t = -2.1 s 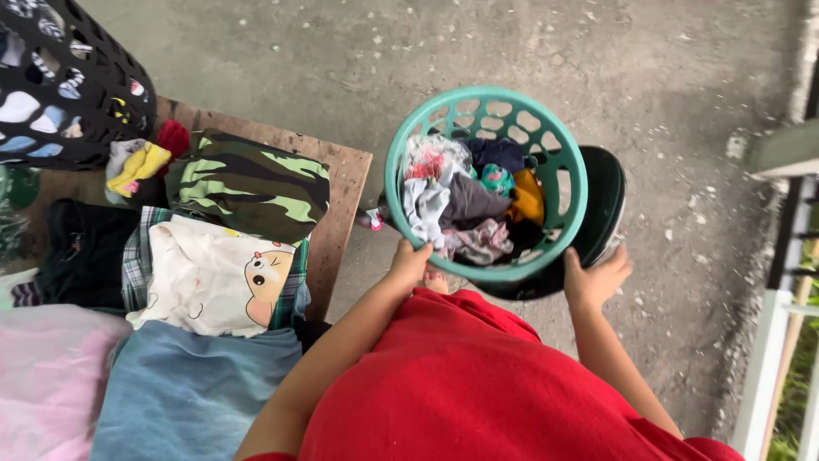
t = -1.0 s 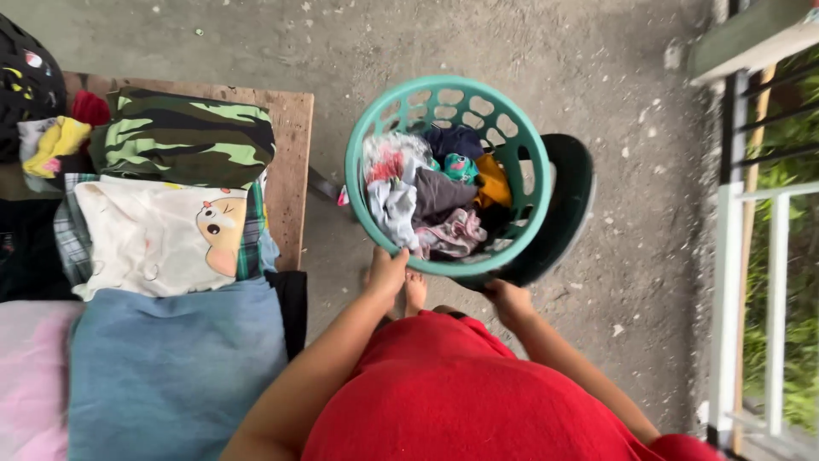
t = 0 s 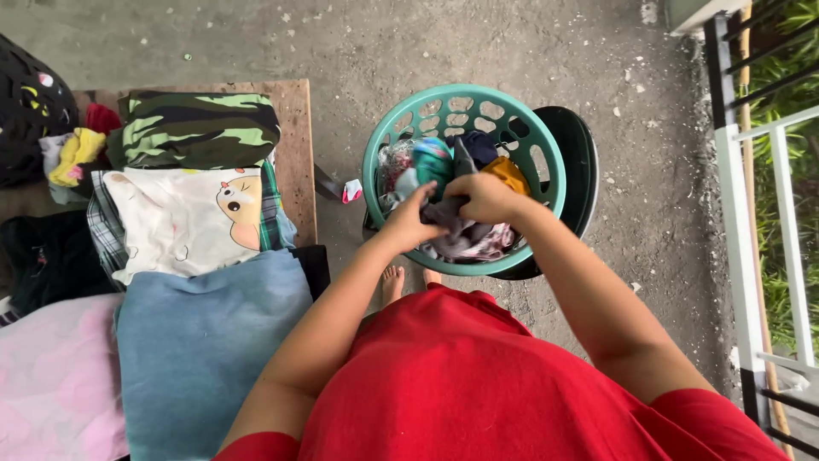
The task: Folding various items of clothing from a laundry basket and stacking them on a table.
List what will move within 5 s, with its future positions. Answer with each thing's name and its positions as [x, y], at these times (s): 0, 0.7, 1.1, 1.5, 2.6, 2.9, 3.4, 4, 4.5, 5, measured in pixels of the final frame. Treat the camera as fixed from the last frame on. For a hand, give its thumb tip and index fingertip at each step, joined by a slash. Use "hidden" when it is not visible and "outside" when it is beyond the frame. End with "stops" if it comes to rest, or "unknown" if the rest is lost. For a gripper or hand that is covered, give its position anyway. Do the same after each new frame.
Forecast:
grey shorts: [454, 205] [534, 155] [597, 133] [569, 128] [555, 164] [609, 158] [652, 173] [575, 172] [516, 156] [604, 146]
left hand: [443, 225]/[431, 180] [471, 220]/[457, 165] [484, 261]/[475, 157] [430, 153]/[430, 153] [468, 199]/[447, 119] [467, 215]/[452, 153] [403, 124]/[399, 115] [415, 116]/[431, 114] [378, 52]/[401, 63] [532, 126]/[525, 60]
right hand: [466, 212]/[450, 196] [591, 85]/[580, 73] [650, 56]/[643, 11] [664, 29]/[678, 9] [611, 81]/[619, 53] [681, 61]/[704, 33] outside [705, 62]/[710, 65] [647, 73]/[668, 70] [626, 74]/[629, 55]

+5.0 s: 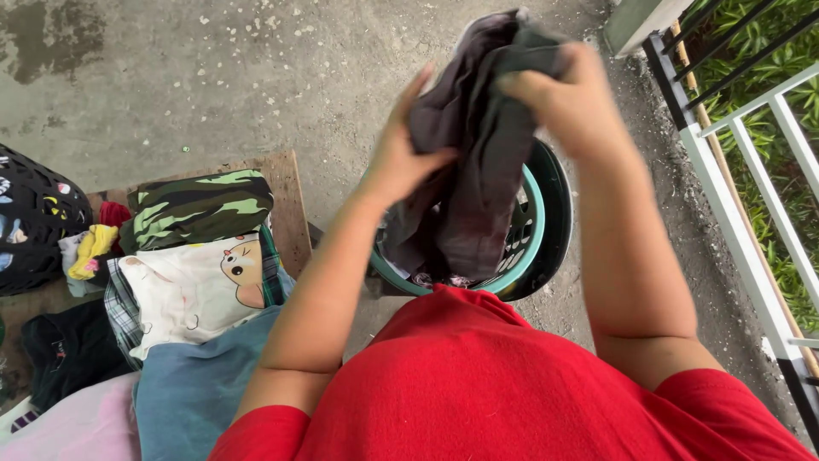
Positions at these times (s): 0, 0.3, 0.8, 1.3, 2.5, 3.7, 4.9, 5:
grey shorts: [473, 154] [439, 157] [417, 172] [405, 174] [448, 140] [423, 193] [430, 195] [434, 200]
left hand: [450, 147]/[424, 96] [342, 115]/[350, 109] [334, 120]/[347, 105] [311, 129]/[317, 121] [393, 180]/[401, 159] [416, 128]/[409, 98] [423, 203]/[421, 183] [417, 204]/[413, 178]
right hand: [511, 81]/[511, 65] [593, 118]/[573, 74] [527, 149]/[504, 139] [498, 147]/[513, 135] [509, 59]/[491, 55] [450, 200]/[432, 135] [426, 193]/[444, 184] [414, 203]/[444, 187]

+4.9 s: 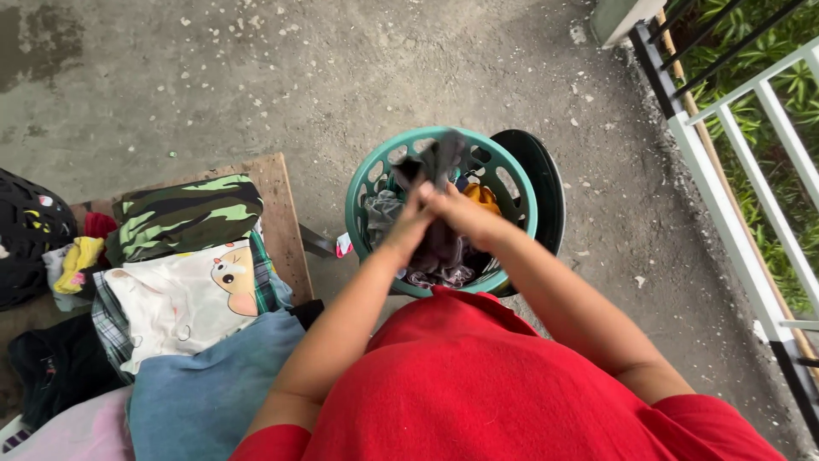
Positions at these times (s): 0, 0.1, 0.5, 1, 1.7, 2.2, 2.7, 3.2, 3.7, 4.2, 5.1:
grey shorts: [438, 192] [441, 197] [420, 207] [492, 203] [523, 208] [499, 236] [505, 238] [528, 248] [516, 205] [422, 192] [399, 228]
left hand: [431, 200]/[428, 180] [425, 201]/[420, 174] [426, 209]/[386, 203] [399, 204]/[396, 182] [424, 194]/[451, 195] [445, 228]/[447, 208] [479, 220]/[472, 177] [575, 294]/[580, 240] [491, 188]/[525, 194] [399, 217]/[411, 201] [338, 242]/[378, 222]
right hand: [434, 190]/[450, 182] [421, 199]/[450, 185] [434, 215]/[434, 179] [596, 178]/[599, 169] [658, 197]/[664, 188] [531, 243]/[536, 194] [514, 240]/[512, 211] [591, 238]/[585, 235] [517, 249]/[508, 213] [468, 284]/[448, 272] [485, 227]/[473, 204]

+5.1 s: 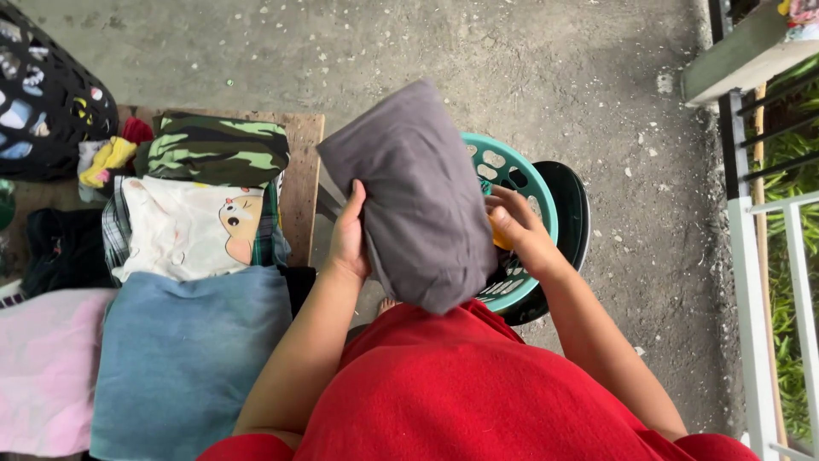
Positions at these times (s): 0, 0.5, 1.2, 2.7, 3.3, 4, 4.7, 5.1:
grey shorts: [412, 195] [282, 252] [208, 334] outside [69, 351] stops
black patterned shorts: [455, 235] [455, 235] [455, 235] [455, 235] [455, 235] [467, 261] [464, 221] [434, 198]
left hand: [352, 179]/[394, 177] [295, 309]/[267, 250] [193, 339]/[221, 307] outside [440, 240]/[437, 218] [449, 271]/[450, 243] [447, 185]/[455, 167] [408, 182]/[412, 147]
right hand: [492, 216]/[489, 194] [353, 256]/[350, 174] [264, 371]/[215, 326] [200, 260]/[170, 233] [465, 212]/[465, 200] [491, 252]/[488, 246] [490, 228]/[479, 190] [498, 153]/[508, 149]

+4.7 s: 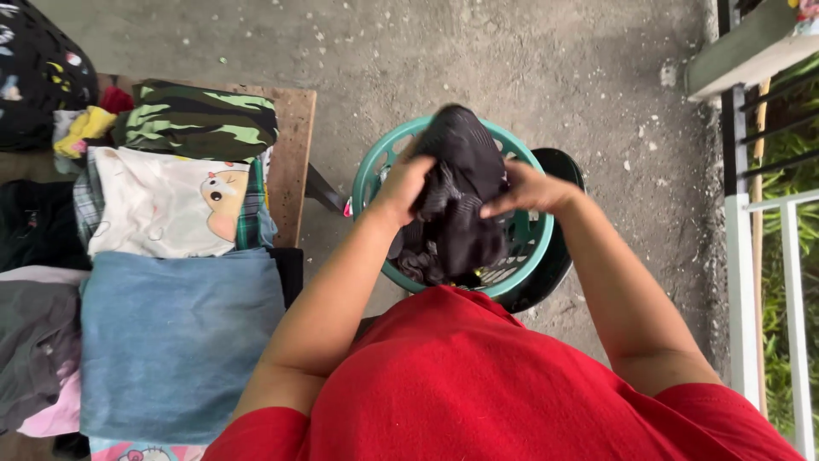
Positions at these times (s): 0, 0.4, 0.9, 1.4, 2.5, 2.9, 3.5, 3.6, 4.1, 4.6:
black patterned shorts: [458, 192] [427, 163] [425, 172] [440, 160] [432, 96] [328, 109] [213, 153] [222, 196] [8, 228] outside
left hand: [439, 155]/[449, 137] [398, 150]/[403, 113] [428, 150]/[426, 124] [380, 111]/[383, 99] [436, 42]/outside [342, 74]/outside [218, 143]/[230, 124] [201, 164]/[203, 125] [39, 233]/[8, 209] outside
right hand: [483, 203]/[473, 163] [496, 121]/[507, 117] [490, 185]/[475, 139] [563, 136]/[560, 110] [468, 61]/outside [446, 89]/[452, 28] [350, 44]/outside [347, 87]/outside [276, 85]/[202, 2] [102, 143]/[93, 135]

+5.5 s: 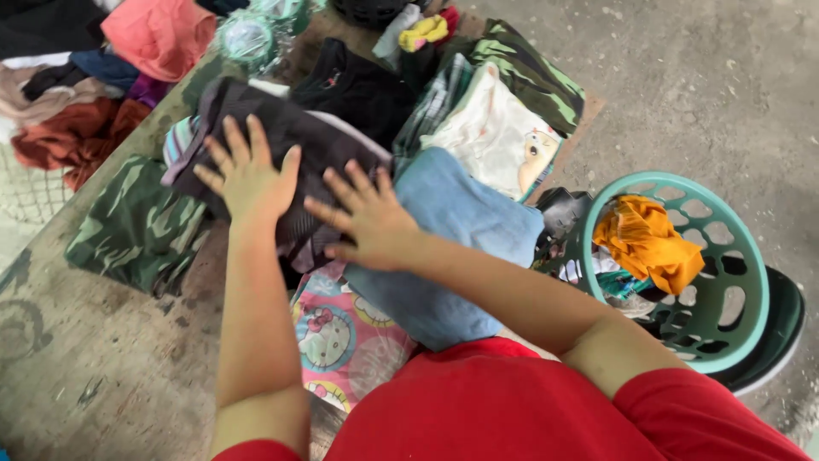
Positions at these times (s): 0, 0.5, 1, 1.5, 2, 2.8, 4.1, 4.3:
black patterned shorts: [275, 166] [300, 218] stops
orange shorts: [648, 241] [648, 241] [641, 247] [669, 295] [511, 323] [298, 365] outside [323, 387]
left hand: [300, 152]/[254, 118] [408, 100]/[376, 56] [605, 273]/[620, 239] [655, 239]/[682, 217] [390, 299]/[359, 293] [121, 360]/[106, 358] [318, 333]/[287, 321] [304, 348]/[274, 324]
right hand: [329, 244]/[309, 191] [418, 207]/[416, 156] [598, 271]/[605, 258] [664, 266]/[681, 213] [569, 179]/[568, 161] [435, 149]/[450, 143] [394, 274]/[368, 202] [411, 266]/[375, 225]

